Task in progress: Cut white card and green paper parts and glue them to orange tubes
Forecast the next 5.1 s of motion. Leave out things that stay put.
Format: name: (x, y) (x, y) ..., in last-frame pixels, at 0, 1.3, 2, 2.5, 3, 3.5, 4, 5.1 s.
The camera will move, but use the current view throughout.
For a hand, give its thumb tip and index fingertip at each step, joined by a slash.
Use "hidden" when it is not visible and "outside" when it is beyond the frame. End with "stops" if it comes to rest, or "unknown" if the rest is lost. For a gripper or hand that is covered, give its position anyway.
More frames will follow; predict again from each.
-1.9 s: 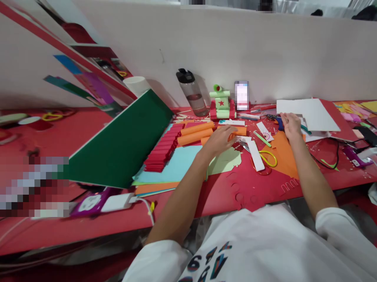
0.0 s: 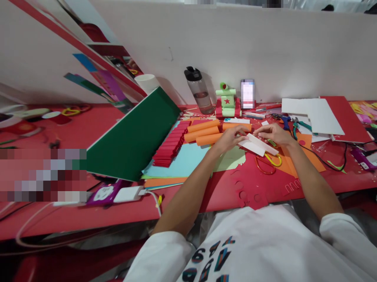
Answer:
wide white card strip: (263, 145) (250, 133) (253, 132) (254, 130) (255, 125) (255, 126) (254, 123) (246, 129)
left hand: (248, 138)/(249, 133) (236, 121)/(240, 123) (245, 136)/(247, 126) (242, 135)/(247, 121) (242, 128)/(243, 117) (240, 131)/(245, 119) (243, 127)/(242, 124) (238, 122)/(235, 118)
right hand: (257, 135)/(253, 134) (251, 139)/(247, 128) (252, 134)/(254, 128) (253, 130)/(258, 125) (259, 126)/(264, 121) (257, 126)/(262, 121) (261, 126)/(265, 119) (269, 129)/(268, 122)

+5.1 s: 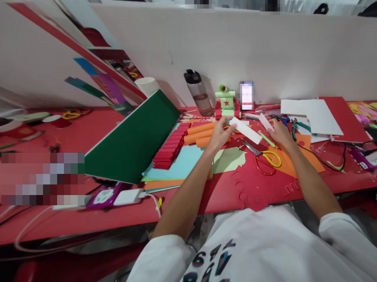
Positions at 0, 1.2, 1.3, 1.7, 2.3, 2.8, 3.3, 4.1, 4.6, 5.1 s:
wide white card strip: (246, 130) (245, 131) (244, 132) (245, 132) (245, 132) (245, 132) (245, 133) (243, 132) (248, 140) (246, 140)
left hand: (237, 124)/(235, 119) (243, 125)/(239, 114) (243, 125)/(239, 114) (243, 125)/(239, 116) (243, 125)/(240, 114) (243, 125)/(240, 114) (243, 125)/(239, 115) (241, 124)/(234, 118) (246, 129)/(242, 126) (242, 130)/(241, 131)
right hand: (268, 130)/(267, 123) (248, 140)/(243, 126) (247, 141)/(242, 127) (248, 139)/(242, 129) (248, 140)/(243, 127) (247, 141)/(243, 128) (247, 142)/(243, 130) (255, 120)/(251, 114) (253, 109)/(248, 102) (242, 127)/(239, 123)

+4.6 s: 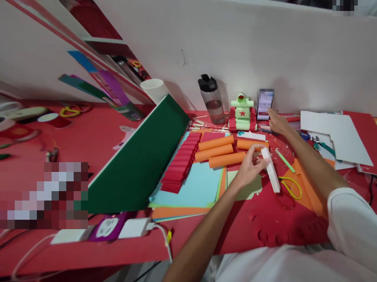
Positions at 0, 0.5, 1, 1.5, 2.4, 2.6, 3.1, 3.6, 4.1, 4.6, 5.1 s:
wide white card strip: (271, 170) (268, 168) (264, 163) (263, 163) (276, 152) (277, 154) (276, 153) (281, 151) (275, 152) stops
white card strip: (252, 136) (249, 127) (258, 132) (269, 144) hidden hidden hidden hidden (291, 145) (291, 138) (288, 143)
orange paper tube: (252, 145) (252, 145) (252, 145) (252, 145) (252, 145) (252, 145) (252, 145) (252, 145) (255, 149) (258, 139) (259, 139)
left hand: (272, 159)/(264, 150) (266, 158)/(261, 153) (259, 155)/(253, 152) (259, 154)/(256, 146) (278, 159)/(280, 142) (278, 162)/(282, 147) (279, 160)/(283, 145) (280, 157)/(278, 136) (250, 154)/(258, 145) (254, 146)/(258, 137) (252, 147)/(259, 134)
right hand: (271, 120)/(265, 112) (258, 142)/(255, 137) (271, 156)/(264, 149) (270, 172)/(261, 158) (275, 163)/(269, 155) (273, 163)/(270, 156) (271, 163)/(269, 157) (275, 163)/(272, 155) (281, 152)/(278, 147) (289, 147)/(286, 144) (283, 155)/(284, 146)

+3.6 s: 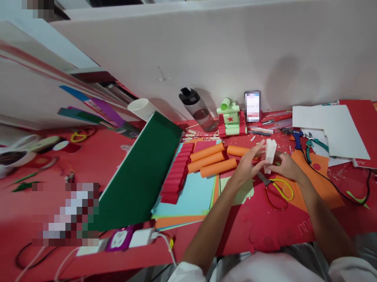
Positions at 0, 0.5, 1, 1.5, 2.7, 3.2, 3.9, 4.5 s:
wide white card strip: (270, 155) (264, 156) (264, 156) (264, 156) (261, 149) (242, 138) (246, 143) (248, 145)
white card strip: hidden (276, 151) (278, 141) (277, 145) (276, 141) stops
orange paper tube: (242, 151) (246, 154) (246, 145) (247, 144) (240, 145) stops
left hand: (267, 163)/(264, 141) (242, 158)/(250, 148) (244, 151)/(248, 141) (243, 152)/(250, 138) (266, 146)/(262, 138) (245, 133)/(242, 131) (250, 138)/(243, 135) (253, 142)/(248, 137)
right hand: (265, 167)/(262, 158) (271, 155)/(269, 149) (280, 148)/(279, 144) (276, 156)/(277, 146) (281, 148)/(277, 145) (266, 170)/(271, 172) (296, 147)/(299, 143) (297, 147)/(299, 144)

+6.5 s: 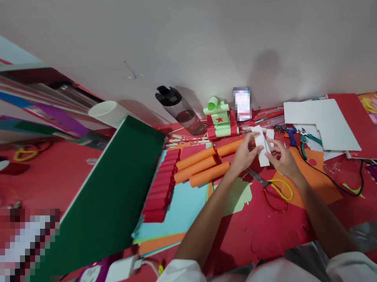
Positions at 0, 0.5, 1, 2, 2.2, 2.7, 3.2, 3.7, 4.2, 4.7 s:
wide white card strip: (261, 146) (270, 140) stops
left hand: (262, 146)/(261, 134) (264, 159)/(267, 154) (270, 184)/(276, 182) (247, 168)/(249, 167) (237, 163)/(239, 160) (213, 201)/(216, 192) (207, 225)/(204, 201) (199, 219)/(202, 208) (203, 224)/(207, 211) (203, 221)/(204, 207)
right hand: (266, 153)/(265, 141) (273, 148)/(273, 144) (276, 154)/(274, 154) (261, 173)/(258, 166) (265, 170)/(262, 166) (259, 170)/(260, 168) (227, 202)/(227, 199) (211, 209)/(211, 208) (209, 203)/(208, 203) (210, 212)/(206, 205)

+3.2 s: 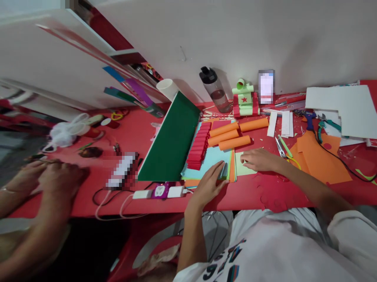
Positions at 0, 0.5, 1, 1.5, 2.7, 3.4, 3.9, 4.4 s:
pale green paper piece: (248, 163) (248, 163) (248, 163) (248, 163) (248, 163) (251, 163) (264, 152) (276, 147)
small pale green paper scrap: hidden hidden hidden hidden hidden hidden (243, 162) (251, 159)
left hand: (227, 179)/(226, 162) (222, 174)/(224, 168) (225, 178)/(228, 171) (225, 176)/(226, 167) (220, 173)/(222, 169) (245, 172)/(246, 168) (244, 165)/(242, 161) (251, 158)/(251, 150)
right hand: (244, 165)/(244, 164) (231, 169)/(231, 170) (230, 165)/(229, 165) (230, 171)/(227, 166) (235, 158)/(232, 162) (255, 160)/(255, 155) (270, 147)/(274, 148) (281, 143)/(284, 145)

